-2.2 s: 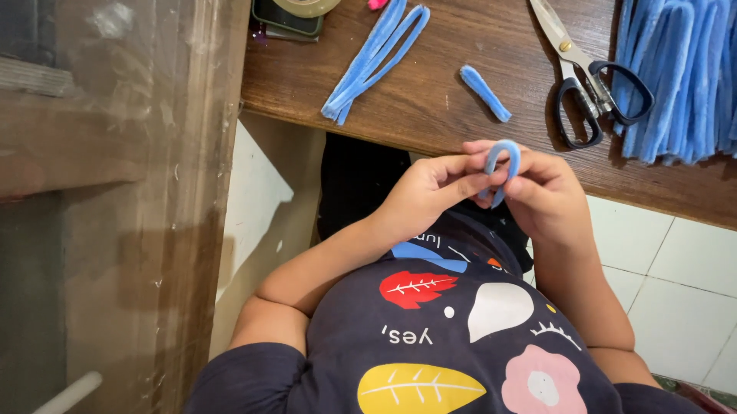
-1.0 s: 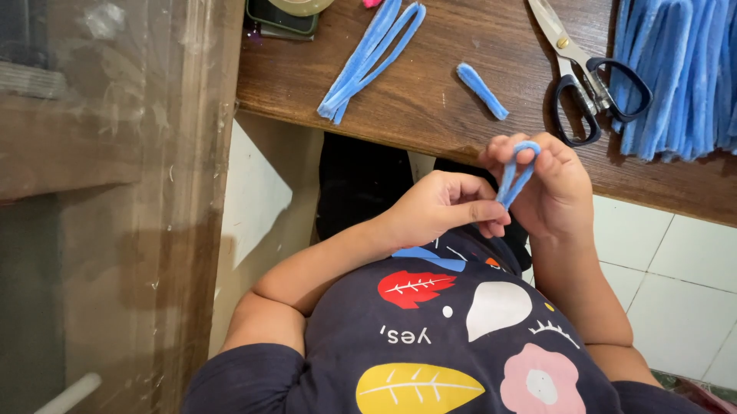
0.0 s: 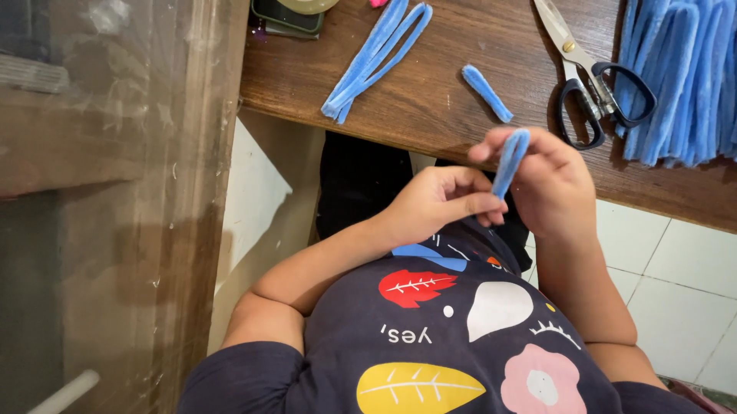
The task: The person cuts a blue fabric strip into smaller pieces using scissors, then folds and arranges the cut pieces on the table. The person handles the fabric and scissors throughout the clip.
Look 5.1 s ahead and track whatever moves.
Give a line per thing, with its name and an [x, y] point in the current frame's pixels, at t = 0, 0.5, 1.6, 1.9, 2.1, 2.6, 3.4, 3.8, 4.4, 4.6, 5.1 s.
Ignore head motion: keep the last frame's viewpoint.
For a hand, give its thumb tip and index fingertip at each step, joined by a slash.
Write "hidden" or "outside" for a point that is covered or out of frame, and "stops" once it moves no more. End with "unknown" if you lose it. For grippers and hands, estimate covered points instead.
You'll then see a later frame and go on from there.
blue fuzzy strip: [510, 162] [527, 89] [532, 92] stops
blue fuzzy strip: [394, 58] [402, 51] [499, 162] [507, 161] [507, 160] [511, 177] [514, 104] stops
blue fuzzy strip: [382, 53] [382, 53] [382, 53] [382, 53] [382, 53] [382, 53] [426, 72] [468, 122] [485, 136] [501, 140] [499, 160]
left hand: [501, 203]/[502, 207] [384, 80]/[374, 76] [487, 168]/[501, 174] [494, 187]/[505, 196] [496, 192]/[506, 194] [501, 206]/[508, 211] [412, 109]/[399, 106] [439, 109]/[436, 120] [450, 137]/[462, 117] [465, 144]/[477, 141] [493, 182]/[505, 180]
right hand: [525, 157]/[496, 147] [511, 113]/[521, 91] [504, 180]/[490, 175] [512, 164]/[503, 164] [505, 171]/[499, 166] [530, 154]/[505, 146] [536, 96]/[539, 79] [523, 132]/[526, 96] [520, 149]/[511, 147] [513, 160]/[501, 158] [507, 154]/[496, 155]

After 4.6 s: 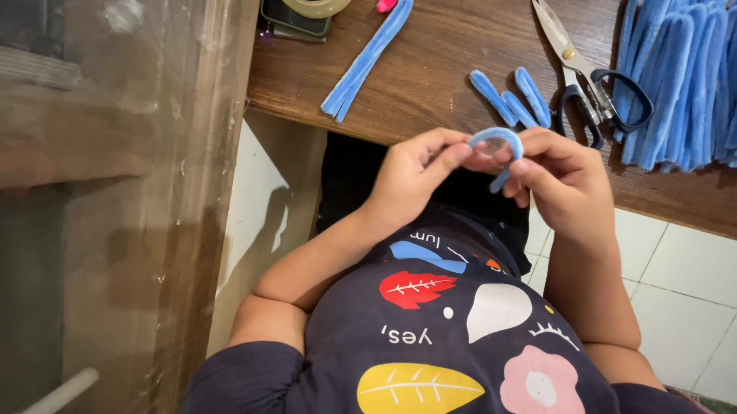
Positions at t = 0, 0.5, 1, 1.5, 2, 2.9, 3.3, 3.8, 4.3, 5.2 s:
blue fuzzy strip: [502, 140] [501, 160] [507, 166] [511, 189] [466, 96] stops
blue fuzzy strip: [370, 62] [370, 62] [370, 62] [370, 62] [370, 62] [374, 56] [479, 163] [495, 161] [525, 159] [518, 169]
blue fuzzy strip: [366, 61] [366, 61] [366, 61] [366, 61] [366, 61] [390, 47] [430, 80] [486, 126] [504, 133] [519, 145]
left hand: [467, 145]/[478, 143] [493, 182]/[505, 181] [499, 201]/[505, 205] [503, 219]/[504, 225] [465, 134]/[449, 121] [359, 70]/[361, 61] [465, 159]/[474, 152] [462, 153]/[471, 142] [490, 180]/[497, 191] [503, 197]/[492, 212]
right hand: [514, 161]/[501, 159] [508, 155]/[496, 156] [527, 154]/[510, 153] [528, 161]/[511, 165] [547, 134]/[542, 109] [530, 145]/[527, 127] [492, 168]/[485, 146] [518, 184]/[498, 183] [535, 171]/[522, 162] [515, 179]/[511, 169]

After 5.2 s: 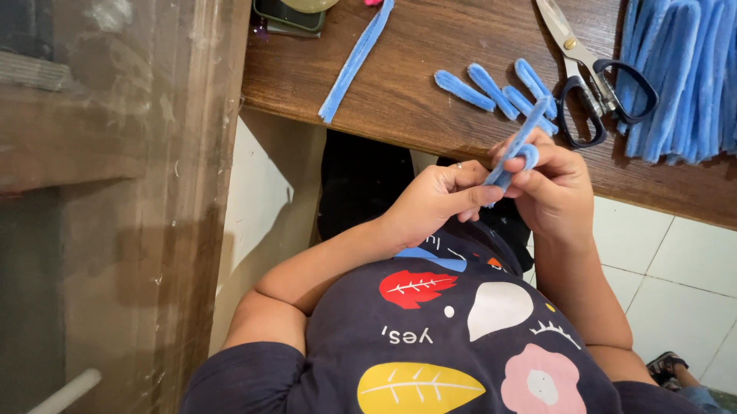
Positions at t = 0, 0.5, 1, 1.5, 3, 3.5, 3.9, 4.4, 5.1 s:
blue fuzzy strip: [518, 164] [522, 163] [522, 163] [513, 175] [503, 82] stops
blue fuzzy strip: [518, 139] [523, 141] [518, 166] [518, 165] [467, 142] [514, 161] [512, 159] [510, 151] [516, 167]
left hand: [502, 193]/[492, 208] [511, 189]/[479, 220] [506, 195]/[496, 212] [502, 198]/[501, 215] [439, 131]/[458, 135] [498, 185]/[513, 189] [498, 189]/[506, 199] [496, 182]/[506, 196] [503, 205]/[508, 216]
right hand: [515, 175]/[511, 165] [528, 166]/[521, 158] [545, 156]/[529, 157] [541, 149]/[520, 146] [498, 179]/[489, 174] [526, 163]/[519, 156] [522, 155]/[517, 147] [511, 164]/[513, 146] [547, 143]/[516, 135]

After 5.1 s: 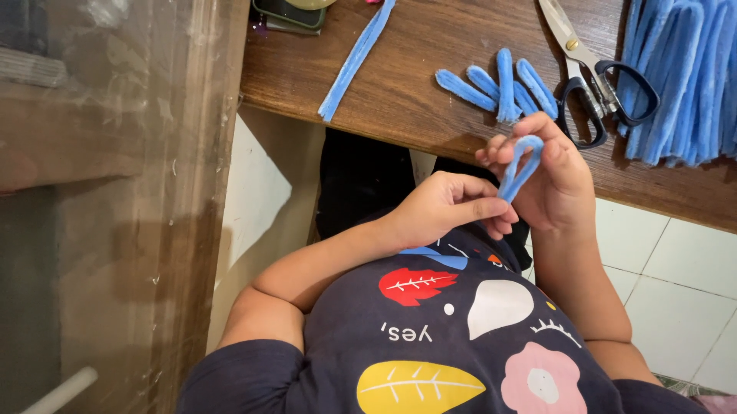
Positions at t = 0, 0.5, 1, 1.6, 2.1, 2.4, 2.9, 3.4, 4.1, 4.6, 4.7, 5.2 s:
blue fuzzy strip: [519, 168] [516, 172] [473, 99] stops
blue fuzzy strip: [356, 61] [356, 61] [356, 61] [413, 90] [473, 128] [496, 158] [507, 155] [508, 168] [508, 188] stops
left hand: [506, 206]/[511, 217] [503, 207]/[509, 218] [421, 104]/[415, 87] [399, 91]/[397, 92] [432, 121]/[435, 109] [482, 174]/[489, 173] [499, 189]/[499, 194] [500, 206]/[499, 214] [496, 224]/[494, 235] stops
right hand: [550, 144]/[519, 136] [552, 138]/[521, 134] [547, 137]/[536, 115] [542, 145]/[533, 119] [525, 159]/[511, 160] [497, 180]/[485, 173] [513, 162]/[503, 160] [525, 164]/[513, 163] [561, 150]/[512, 150] [535, 158]/[499, 158] [534, 160]/[501, 160] [540, 154]/[512, 162]

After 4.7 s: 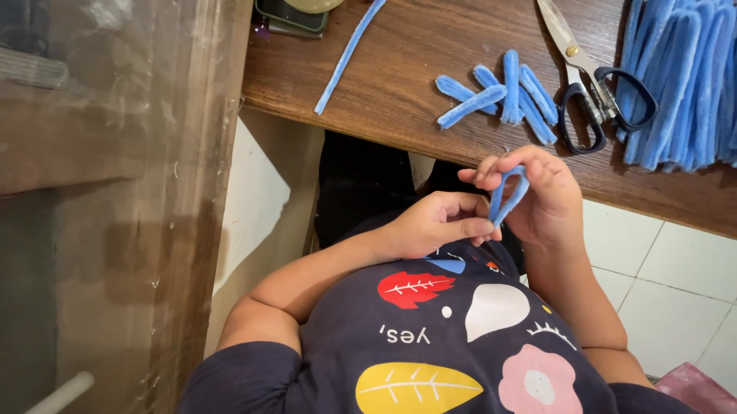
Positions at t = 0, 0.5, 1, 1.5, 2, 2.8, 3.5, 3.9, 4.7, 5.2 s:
blue fuzzy strip: [507, 194] [508, 197] [467, 72] stops
blue fuzzy strip: [347, 55] [347, 55] [347, 55] [417, 100] [470, 148] [502, 174] [510, 178] [509, 171] [515, 177] [512, 187]
left hand: [492, 226]/[491, 233] [494, 224]/[492, 233] [411, 90]/[395, 82] [381, 95]/[381, 100] [428, 126]/[428, 124] [495, 205]/[497, 195] [500, 210]/[501, 218] [487, 198]/[487, 211] [503, 211]/[503, 222] [499, 214]/[498, 231]
right hand: [533, 164]/[500, 164] [539, 158]/[511, 165] [545, 151]/[532, 132] [529, 155]/[528, 123] [519, 174]/[508, 182] [512, 178]/[500, 182] [517, 172]/[506, 168] [531, 165]/[517, 160] [528, 165]/[519, 164] [536, 165]/[512, 162]

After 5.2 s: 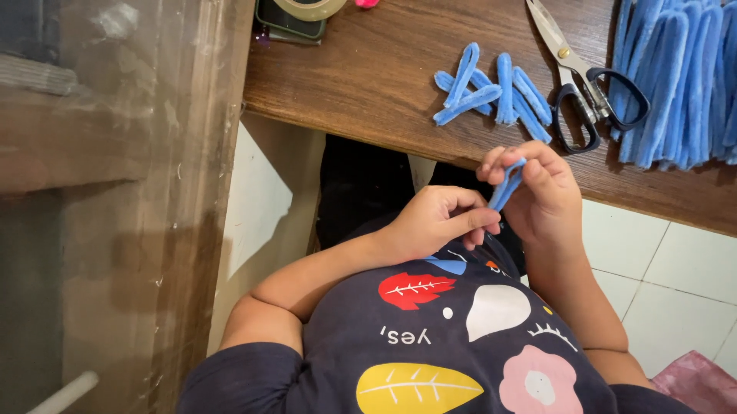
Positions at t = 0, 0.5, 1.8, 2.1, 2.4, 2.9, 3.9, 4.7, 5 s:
blue fuzzy strip: [532, 95] [532, 95] [519, 84] [463, 56] [460, 56] [460, 56] [460, 56] [460, 56] [491, 70]
blue fuzzy strip: [530, 118] [530, 118] [512, 120] [453, 88] [447, 72] [447, 72] [480, 99] [416, 164] [429, 186]
blue fuzzy strip: [504, 89] [504, 89] [491, 71] [430, 43] [433, 54] stops
blue fuzzy strip: [468, 103] [468, 103] [474, 88] [410, 62] [400, 69] [391, 68] stops
blue fuzzy strip: [462, 75] [462, 75] [450, 59] [386, 37] stops
blue fuzzy strip: [507, 185] [513, 209] hidden hidden hidden hidden hidden [373, 73] [373, 73]
left hand: [495, 213]/[495, 230] [497, 231]/[497, 247] [501, 149]/[520, 99] [454, 119]/[461, 75] [393, 85]/[406, 68] [392, 74]/[403, 54] [385, 76]/[393, 66] [425, 156]/[439, 146] [435, 178]/[449, 170]
right hand: [532, 164]/[508, 162] [546, 183]/[525, 185] [542, 153]/[532, 144] [564, 139]/[555, 132] [491, 126]/[495, 114] [442, 108]/[436, 80] [479, 111]/[491, 105] [462, 170]/[460, 166] [494, 88]/[498, 58]

